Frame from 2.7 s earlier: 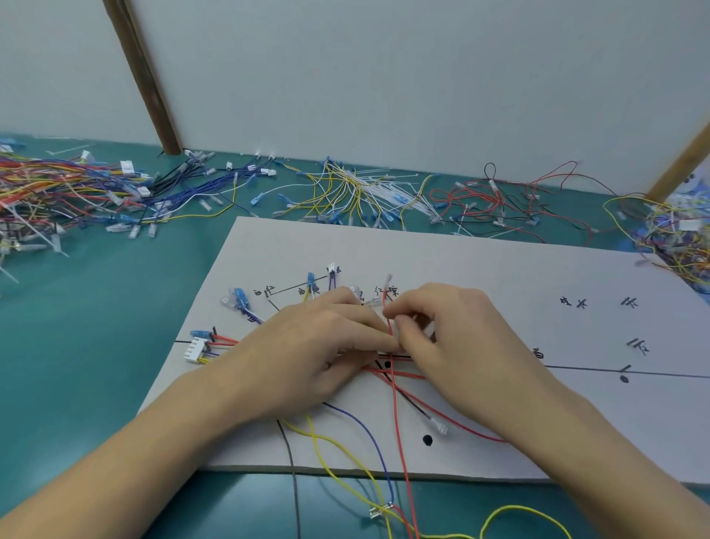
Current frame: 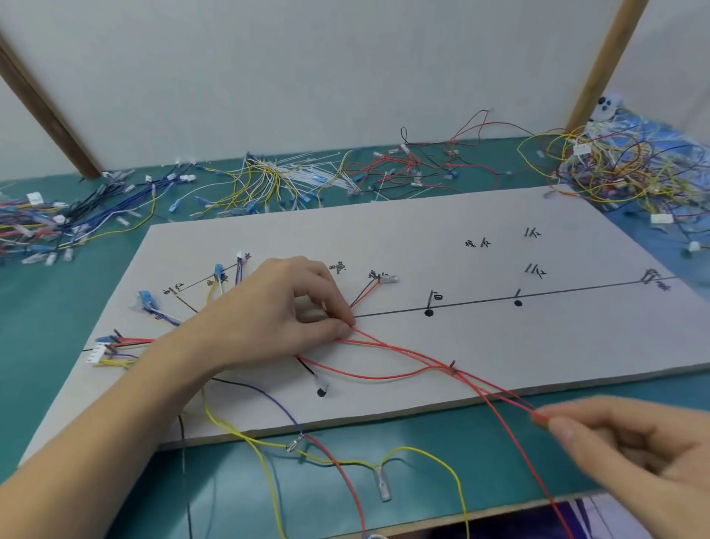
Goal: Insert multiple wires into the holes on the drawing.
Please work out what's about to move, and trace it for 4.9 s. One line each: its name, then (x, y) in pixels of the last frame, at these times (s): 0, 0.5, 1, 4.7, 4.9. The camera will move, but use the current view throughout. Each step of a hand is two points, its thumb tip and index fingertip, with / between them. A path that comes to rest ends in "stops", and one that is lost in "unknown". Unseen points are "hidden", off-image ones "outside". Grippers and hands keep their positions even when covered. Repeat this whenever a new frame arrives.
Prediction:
blue wire with red extension: (266, 395) (266, 395) (266, 395) (266, 395) (227, 374)

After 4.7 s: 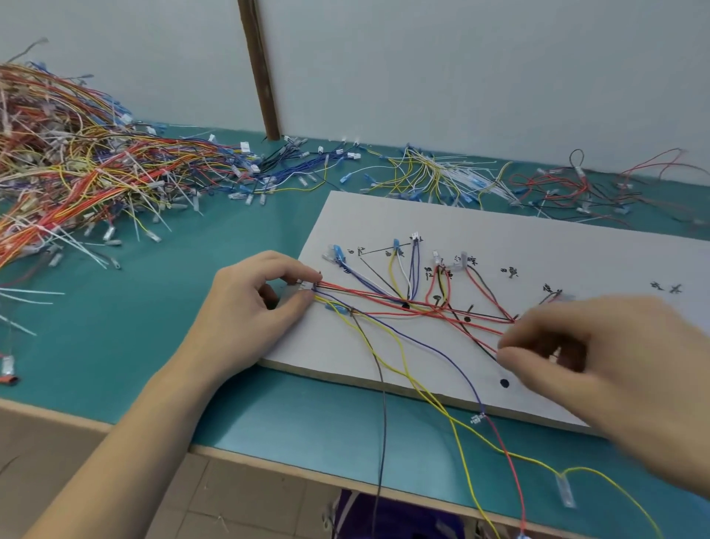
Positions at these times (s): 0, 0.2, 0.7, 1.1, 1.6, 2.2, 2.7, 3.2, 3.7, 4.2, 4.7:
blue wire with red extension: (427, 348) (406, 338) (433, 306) (445, 306) (454, 302) (420, 271) (418, 273) (416, 267) (417, 276) (417, 280) (418, 247)
white wire with blue terminal: hidden hidden (610, 506) (642, 460) (635, 409) (507, 329) (491, 332) (414, 310) (387, 336) (352, 343) (354, 347)

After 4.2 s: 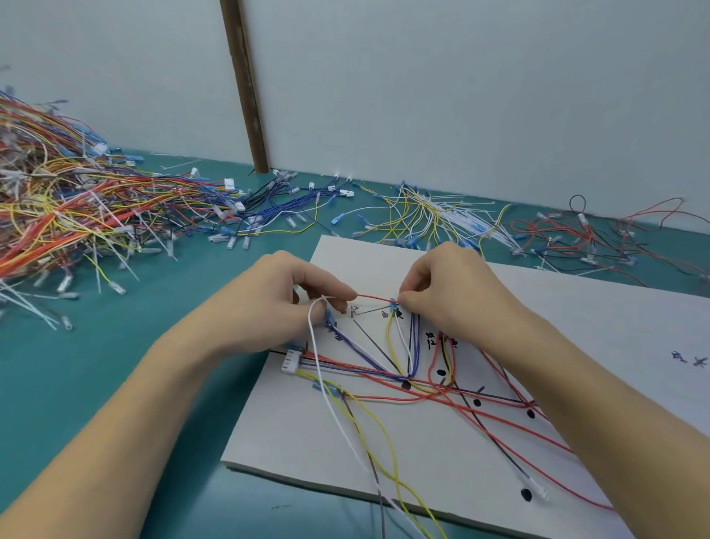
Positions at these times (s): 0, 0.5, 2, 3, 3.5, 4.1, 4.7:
blue wire with red extension: (417, 342) (420, 308) (419, 338) stops
white wire with blue terminal: (344, 431) (348, 448) (491, 453) (587, 493) (580, 488) (609, 516) (581, 495)
long yellow wire with clear terminal: (396, 476) (396, 476) (396, 476) outside outside outside outside
left hand: (321, 306)/(357, 303) (329, 310)/(369, 315) (400, 370)/(417, 373) (431, 402)/(411, 383) (424, 404)/(412, 380) stops
right hand: (406, 293)/(402, 301) (304, 363)/(322, 332) outside outside outside outside outside

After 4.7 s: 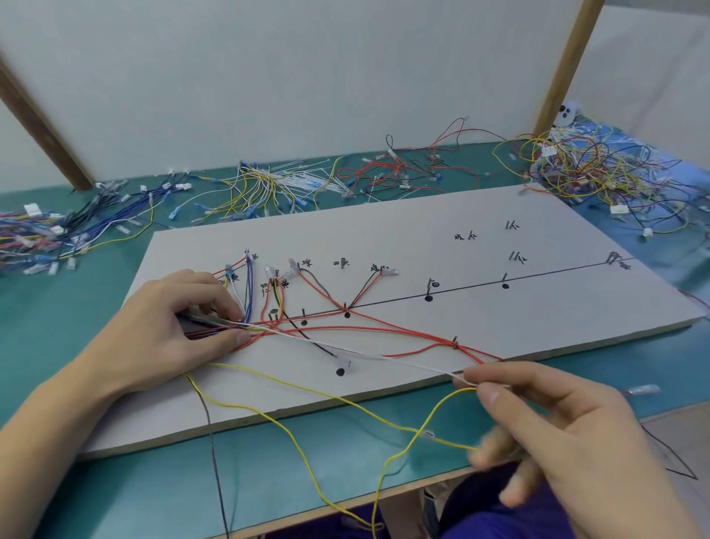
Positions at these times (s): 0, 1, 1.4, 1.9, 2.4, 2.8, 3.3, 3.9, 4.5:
white wire with blue terminal: (346, 350) (345, 316) (356, 309) (265, 325) (262, 325) (259, 327) (267, 323) (361, 309) (361, 309)
long yellow wire with clear terminal: (428, 436) (351, 451) (351, 451) (351, 451) (351, 451) (351, 451) (351, 451) (351, 451) (219, 336)
left hand: (245, 336)/(237, 323) (246, 324)/(257, 321) (288, 297)/(280, 297) (424, 288)/(430, 288) (428, 292)/(427, 281) (426, 289)/(426, 284) (426, 286)/(429, 276) (105, 320)/(117, 310) (119, 346)/(120, 337)
right hand: (476, 391)/(464, 377) (452, 299)/(463, 315) (440, 279)/(442, 284) (432, 273)/(424, 271) (437, 282)/(435, 286) (438, 289)/(438, 295) (435, 293)/(433, 302) (316, 305)/(313, 296) (231, 327)/(207, 339)

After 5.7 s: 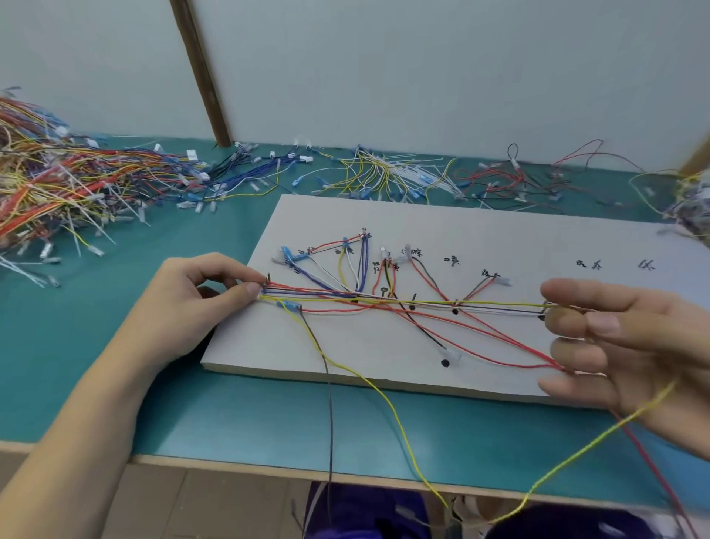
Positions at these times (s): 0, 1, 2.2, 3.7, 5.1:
long yellow wire with clear terminal: (538, 306) (562, 328) (524, 310) (445, 248) (461, 261)
left hand: (258, 284)/(261, 277) (259, 291)/(264, 285) (419, 298)/(421, 297) (455, 303)/(463, 299) (453, 301)/(462, 301)
right hand: (588, 323)/(525, 305) (654, 311)/(576, 303) (522, 301)/(534, 313) (435, 260)/(444, 252) unknown

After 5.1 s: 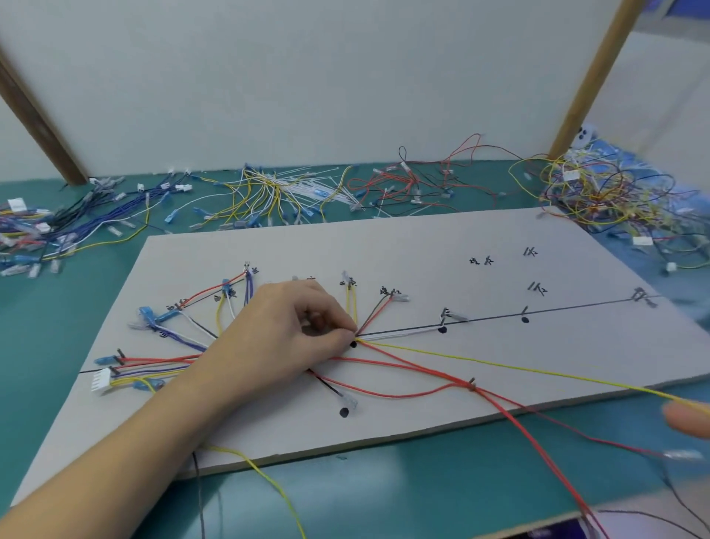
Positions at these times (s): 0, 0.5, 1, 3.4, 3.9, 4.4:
left hand: (348, 335)/(354, 335) (358, 331)/(354, 336) (512, 310)/(524, 306) unknown

